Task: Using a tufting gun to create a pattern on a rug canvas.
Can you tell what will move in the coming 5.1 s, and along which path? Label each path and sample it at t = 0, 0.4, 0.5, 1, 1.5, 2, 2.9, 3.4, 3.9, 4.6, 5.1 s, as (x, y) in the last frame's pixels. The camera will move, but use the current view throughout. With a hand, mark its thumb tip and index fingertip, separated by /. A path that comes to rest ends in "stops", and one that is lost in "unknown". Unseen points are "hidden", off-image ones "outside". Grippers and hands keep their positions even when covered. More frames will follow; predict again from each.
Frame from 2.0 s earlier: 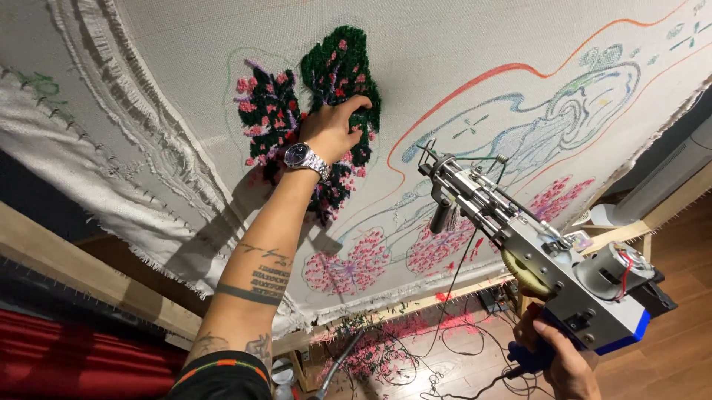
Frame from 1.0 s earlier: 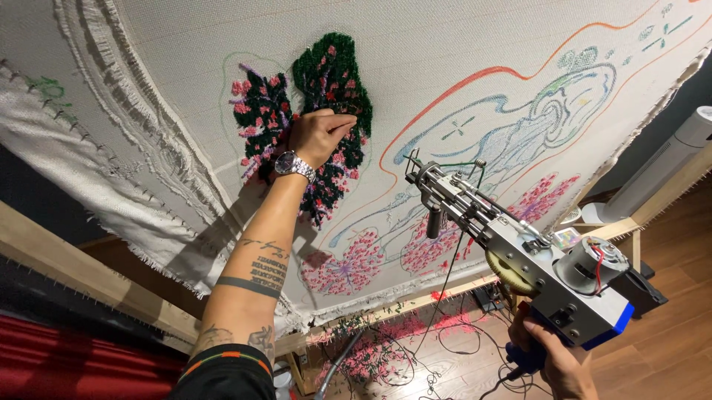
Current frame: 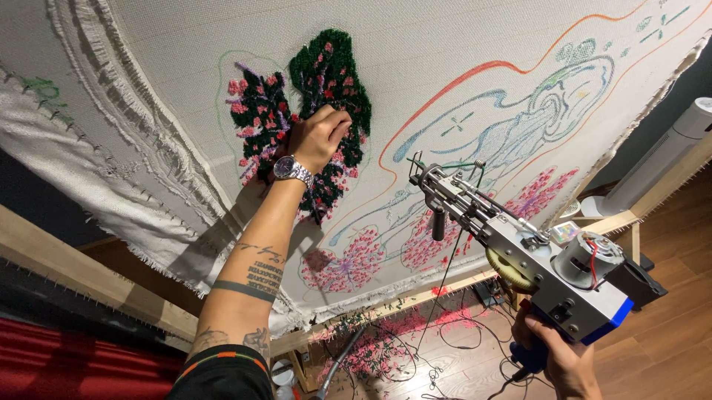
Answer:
silver and blue tufting gun: (521, 248) (518, 247) (516, 244) (507, 245) (497, 239) (506, 235) (499, 238) (499, 241) (500, 243) (495, 237) (481, 224)
left hand: (348, 122)/(347, 119) (354, 133)/(341, 134) (358, 143)/(345, 135) (356, 136)/(354, 134) (397, 212)/(386, 197) (375, 175)/(369, 162) (367, 153)/(358, 146) (362, 158)/(355, 156) (359, 157)/(356, 154) (394, 205)/(390, 205) (426, 217)/(426, 220)
right hand: (531, 323)/(532, 305) (529, 320)/(530, 304) (528, 319)/(526, 302) (520, 319)/(519, 297) (511, 309)/(509, 293) (522, 306)/(522, 290) (516, 308)/(516, 292) (516, 309)/(518, 291) (518, 313)/(519, 295) (515, 307)/(514, 297) (497, 288)/(488, 269)

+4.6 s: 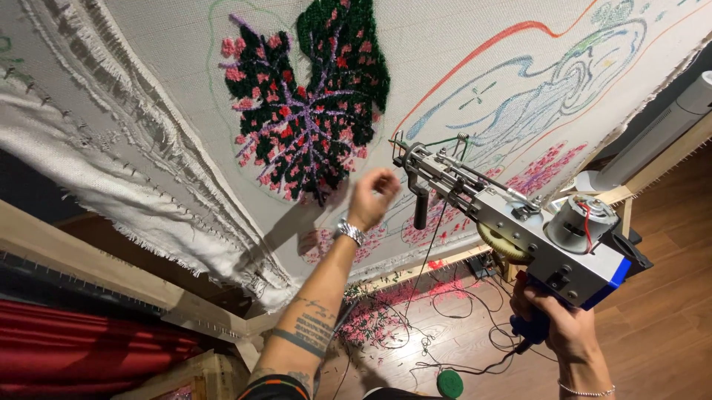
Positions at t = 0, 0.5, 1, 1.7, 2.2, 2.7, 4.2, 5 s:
silver and blue tufting gun: (513, 222) (498, 208) (491, 202) (451, 188) (425, 189) (418, 188) (427, 191) (490, 206)
left hand: (402, 185)/(397, 184) (436, 198)/(435, 201) (432, 196)/(426, 200) (406, 178)/(405, 178) (357, 159)/(338, 162) (349, 152)/(334, 158) (347, 160)/(327, 149) (431, 193)/(430, 199)
right hand: (533, 296)/(531, 285) (515, 277)/(505, 256) (505, 268)/(496, 248) (463, 251)/(471, 231) (426, 250)/(426, 237) (419, 252)/(422, 237) (423, 255)/(422, 240) (504, 282)/(505, 265)

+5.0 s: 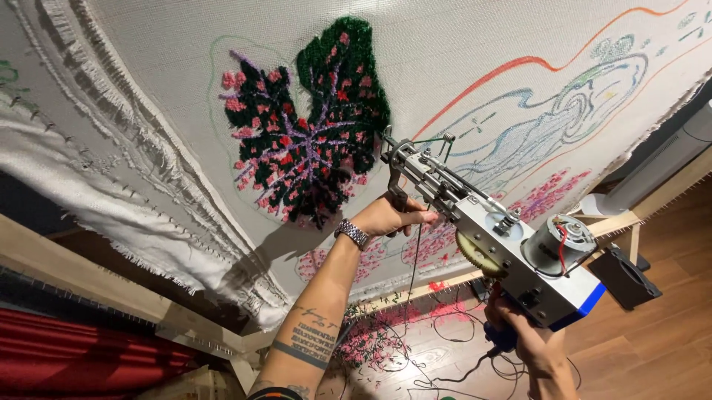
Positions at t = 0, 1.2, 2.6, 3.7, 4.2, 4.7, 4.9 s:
silver and blue tufting gun: (491, 232) (481, 215) (428, 202) (478, 212) (500, 226) (482, 211) (473, 204)
left hand: (431, 218)/(430, 222) (428, 206)/(418, 197) (386, 175)/(379, 180) (420, 197)/(424, 199) (436, 215)/(438, 216) (427, 209)/(419, 211) (426, 201)/(419, 202)
right hand: (504, 310)/(506, 292) (491, 288)/(485, 260) (428, 268)/(431, 251) (490, 284)/(492, 269) (516, 303)/(515, 286) (495, 281)/(489, 260) (487, 273)/(486, 259)

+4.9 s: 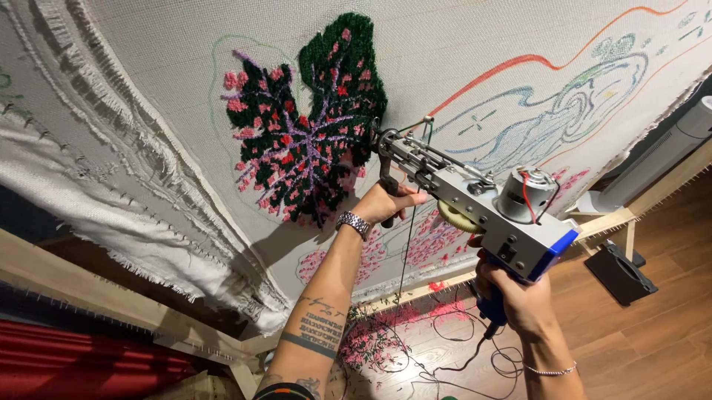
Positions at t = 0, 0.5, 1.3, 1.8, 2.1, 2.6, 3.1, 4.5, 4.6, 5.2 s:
silver and blue tufting gun: (472, 200) (447, 194) (470, 195) (505, 218) (489, 219) (473, 202) (452, 197) (516, 227) (513, 227) (486, 209)
left hand: (426, 198)/(418, 199) (408, 178)/(403, 182) (423, 185)/(425, 178) (439, 201)/(438, 202) (430, 211)/(432, 211) (424, 198)/(423, 197) (413, 182)/(408, 184) (445, 209)/(445, 208) (443, 212)/(443, 212) (432, 205)/(425, 209)
right hand: (486, 268)/(485, 253) (459, 260)/(463, 247) (485, 263)/(483, 242) (524, 296)/(523, 283) (506, 290)/(504, 275) (490, 270)/(489, 256) (470, 256)/(475, 237) (543, 301)/(548, 274) (544, 300)/(549, 277) (509, 279)/(510, 258)

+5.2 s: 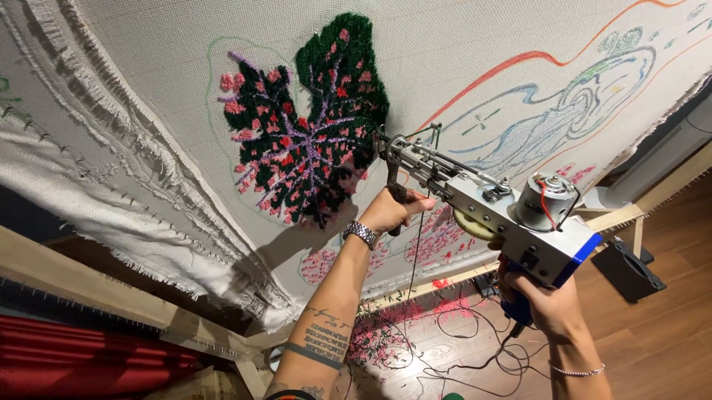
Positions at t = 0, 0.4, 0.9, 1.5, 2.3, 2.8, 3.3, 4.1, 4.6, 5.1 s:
silver and blue tufting gun: (487, 207) (456, 195) (451, 195) (482, 196) (500, 223) (470, 205) (442, 212) (453, 208) (515, 219) (493, 230)
left hand: (432, 203)/(426, 206) (414, 184)/(411, 183) (410, 178)/(407, 173) (425, 186)/(422, 188) (439, 216)/(432, 221) (427, 201)/(421, 201) (401, 188)/(367, 180) (410, 187)/(405, 185) (450, 200)/(449, 205) (439, 216)/(438, 219)
right hand: (511, 277)/(511, 256) (474, 259)/(478, 243) (469, 261)/(474, 245) (507, 265)/(508, 247) (525, 290)/(519, 274) (493, 273)/(489, 255) (451, 278)/(457, 264) (464, 277)/(467, 264) (534, 293)/(529, 272) (518, 295)/(512, 278)

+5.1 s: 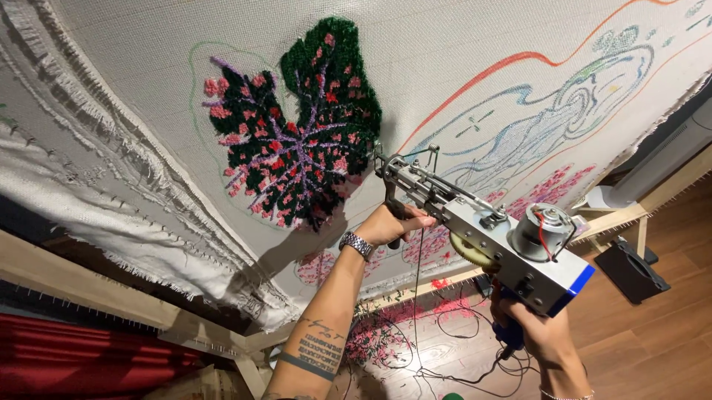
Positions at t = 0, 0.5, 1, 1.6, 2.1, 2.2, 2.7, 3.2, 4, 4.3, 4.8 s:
silver and blue tufting gun: (485, 234) (456, 217) (435, 214) (445, 221) (464, 215) (476, 216) (504, 234) (520, 248) (525, 255) stops
left hand: (430, 220)/(429, 223) (413, 206)/(411, 205) (396, 189)/(398, 188) (407, 187)/(399, 187) (417, 199)/(413, 200) (425, 203)/(425, 203) (438, 212)/(438, 217) (420, 214)/(413, 203) (369, 165)/(366, 163) (381, 160)/(365, 155) (380, 161)/(367, 161)
right hand: (510, 302)/(504, 284) (476, 287)/(474, 271) (439, 281)/(439, 271) (451, 289)/(450, 270) (478, 290)/(478, 275) (495, 294)/(495, 276) (519, 318)/(514, 298) (534, 331)/(522, 299) (539, 344)/(527, 308) stops

